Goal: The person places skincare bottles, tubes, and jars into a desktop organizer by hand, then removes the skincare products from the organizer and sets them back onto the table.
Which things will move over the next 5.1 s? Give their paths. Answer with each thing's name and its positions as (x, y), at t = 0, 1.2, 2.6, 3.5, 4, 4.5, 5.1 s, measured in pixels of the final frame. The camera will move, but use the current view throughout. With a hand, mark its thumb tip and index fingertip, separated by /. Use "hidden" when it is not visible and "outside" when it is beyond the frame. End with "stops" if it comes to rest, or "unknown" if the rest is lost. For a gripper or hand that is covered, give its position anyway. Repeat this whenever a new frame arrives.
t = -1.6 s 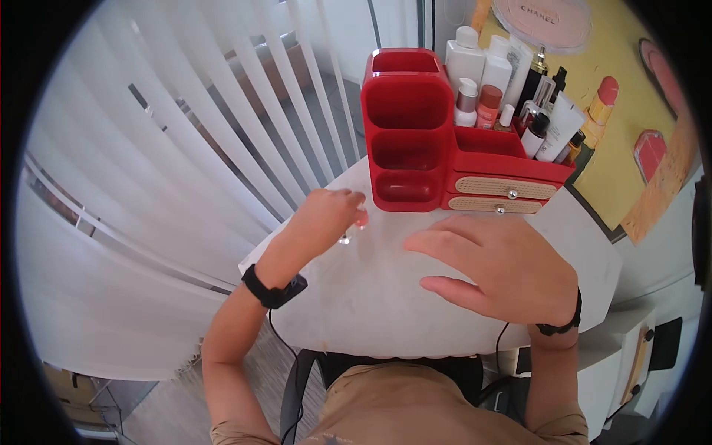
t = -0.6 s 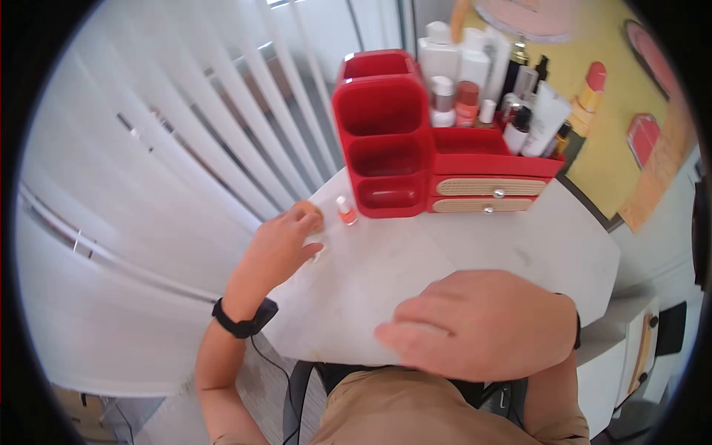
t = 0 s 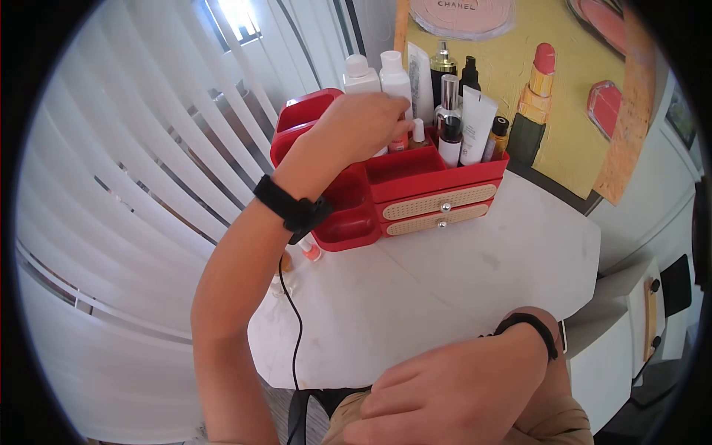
coral pink bottle: (398, 136) (304, 275) stops
small white bottle with silver cap: (365, 136) (365, 136) (252, 302) hidden hidden (243, 287) (243, 287)
small yellow nail oil bottle with white cap: (418, 136) (418, 136) (418, 136) (418, 136) (373, 133) (256, 311) (260, 317)
left hand: (408, 117)/(392, 110) (301, 277)/(302, 264) (248, 303)/(245, 289) (389, 148)/(390, 134) (356, 122)/(352, 106) (240, 315)/(240, 305) (264, 317)/(258, 305)
right hand: outside (371, 427)/(347, 417) (357, 397)/(325, 389) (373, 403)/(358, 392) (378, 414)/(363, 404) (350, 388)/(322, 377) (482, 116)/(487, 77)

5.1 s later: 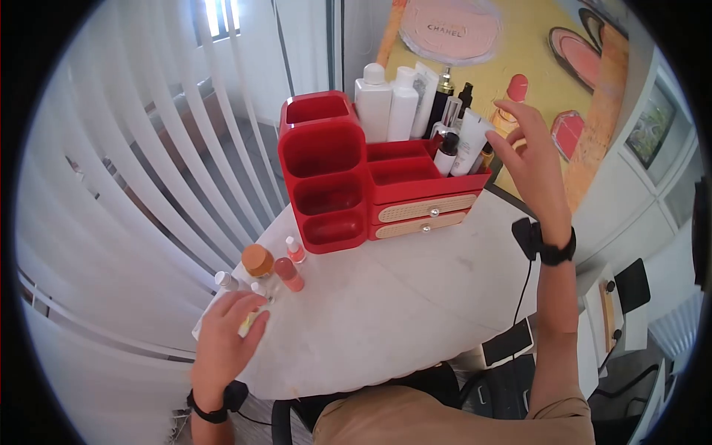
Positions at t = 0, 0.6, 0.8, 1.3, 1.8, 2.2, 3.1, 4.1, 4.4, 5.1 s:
short white cream tube: (471, 142) (490, 123) (394, 229) (300, 255) stops
small white-label bottle with black cap: (446, 155) (446, 155) (446, 155) (446, 155) (448, 156) (313, 264) (245, 330) stops
glass perfume bottle with tall silver cap: (447, 123) (447, 123) (447, 123) (447, 123) (447, 123) (447, 123) (447, 123) (284, 318) (264, 328) (264, 321)
pale frosted bottle with white cap: hidden hidden hidden hidden hidden (431, 150) (431, 150) (431, 150) (431, 150) (460, 142)
left hand: (265, 317)/(260, 303) (358, 338)/(359, 326) (354, 357)/(357, 347) (373, 363)/(377, 350) (398, 345)/(404, 333) (399, 350)/(401, 340) (395, 339)/(393, 332) (396, 337)/(398, 332) (386, 347)/(387, 312) (394, 341)/(392, 336)
right hand: (491, 135)/(497, 105) (516, 109)/(509, 99) (423, 213)/(407, 199) (315, 251)/(307, 239) (449, 147)/(452, 133) (326, 265)/(309, 249) (358, 192)/(350, 163) (287, 313)/(284, 302) (266, 331)/(257, 318) (469, 131)/(479, 113)

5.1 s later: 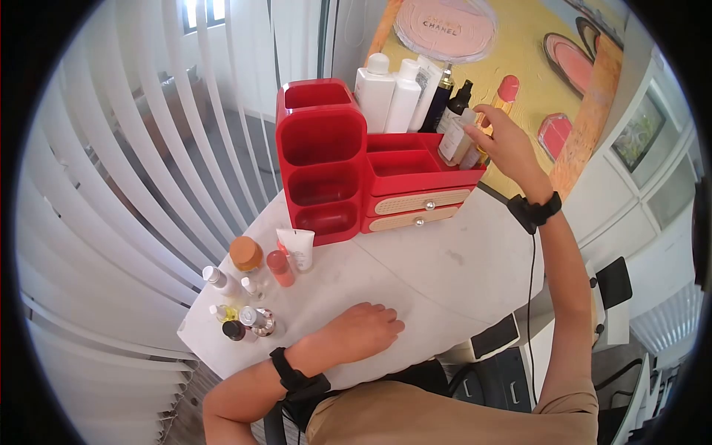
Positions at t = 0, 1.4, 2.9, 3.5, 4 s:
pale frosted bottle with white cap: (457, 137) (293, 299) (286, 304) stops
square pink perfume bottle: (473, 155) (473, 155) (473, 155) (464, 144) (348, 248)
left hand: (392, 336)/(389, 331) (402, 360)/(395, 355) stops
right hand: (469, 126)/(478, 110) (298, 314)/(289, 289) (298, 309)/(282, 290) (470, 128)/(473, 124) (353, 249)/(351, 239)

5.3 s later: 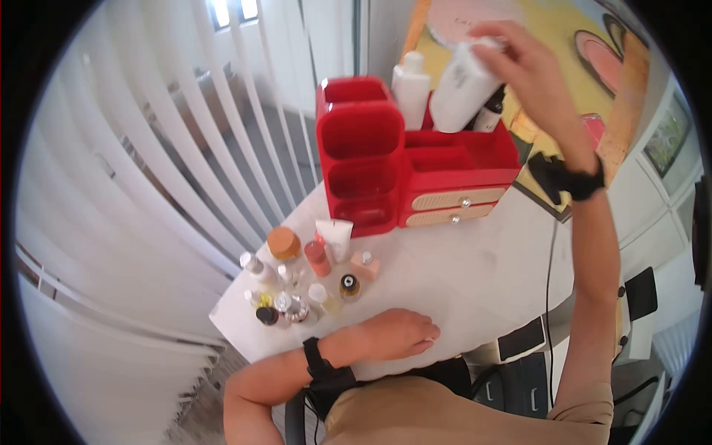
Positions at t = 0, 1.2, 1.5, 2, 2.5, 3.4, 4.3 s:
white oval lotion bottle: (464, 87) (379, 303) stops
white square bottle: (411, 90) (410, 90) (419, 76) (415, 266) stops
tall white tube with printed text: (448, 99) (448, 99) (448, 99) (448, 99) (453, 94) (471, 206) (455, 257)
left hand: (428, 344)/(428, 338) (432, 376)/(433, 366) stops
right hand: (483, 52)/(477, 41) (404, 60)/(406, 49) (421, 44)/(425, 34) (424, 269)/(417, 253) (456, 69)/(459, 53) (490, 179)/(480, 173) (479, 60)/(483, 49)

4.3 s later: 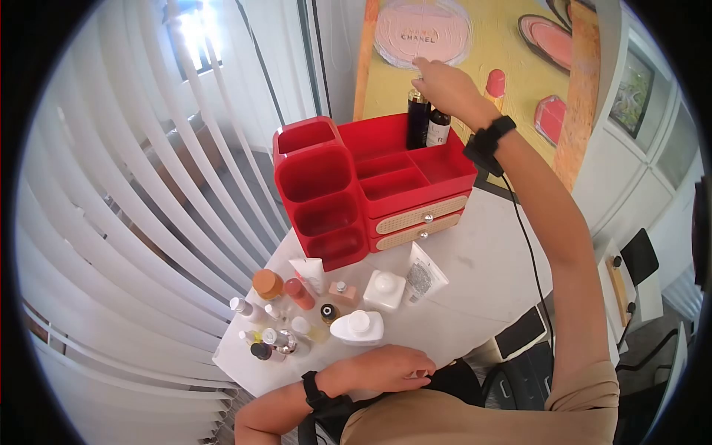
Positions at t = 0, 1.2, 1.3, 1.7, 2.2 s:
dark bottle with gold pump: (417, 118) (454, 260) stops
dark spray bottle with white label: (438, 126) (438, 126) (438, 126) (437, 121) (486, 203)
right hand: (417, 76)/(420, 64) (458, 244)/(456, 223) (454, 188)/(451, 165) (429, 110)/(434, 98) (497, 184)/(499, 175)

